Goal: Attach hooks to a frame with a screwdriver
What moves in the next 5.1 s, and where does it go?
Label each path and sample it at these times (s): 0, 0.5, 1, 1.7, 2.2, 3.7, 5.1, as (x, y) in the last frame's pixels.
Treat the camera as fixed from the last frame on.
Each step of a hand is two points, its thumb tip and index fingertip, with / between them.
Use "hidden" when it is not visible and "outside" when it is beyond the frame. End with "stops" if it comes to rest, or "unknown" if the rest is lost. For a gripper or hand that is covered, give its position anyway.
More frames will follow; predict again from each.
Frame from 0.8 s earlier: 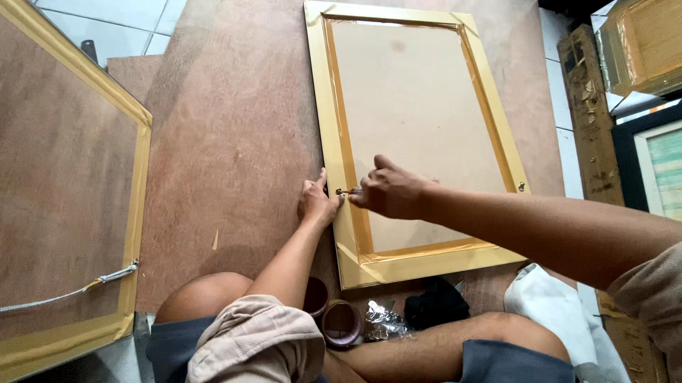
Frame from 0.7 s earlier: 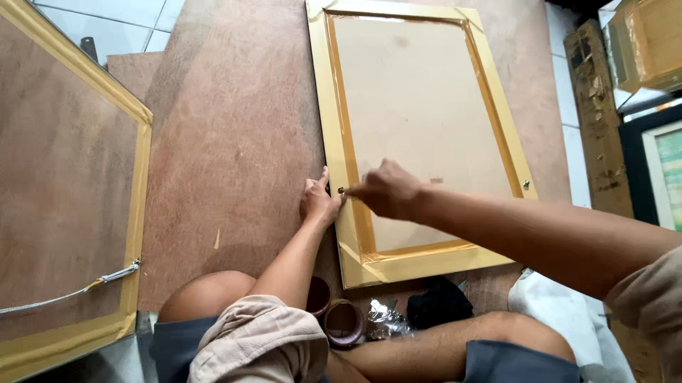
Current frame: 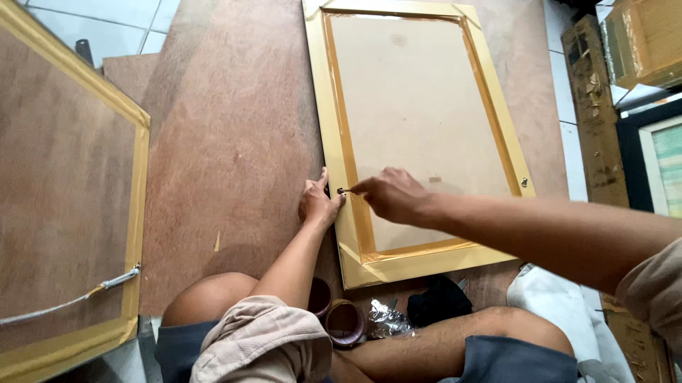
right hand: (362, 195)/(355, 193) (370, 199)/(362, 200) (370, 187)/(356, 159) (375, 195)/(362, 181) (353, 180)/(354, 176) (368, 192)/(366, 194) (371, 197)/(360, 187)

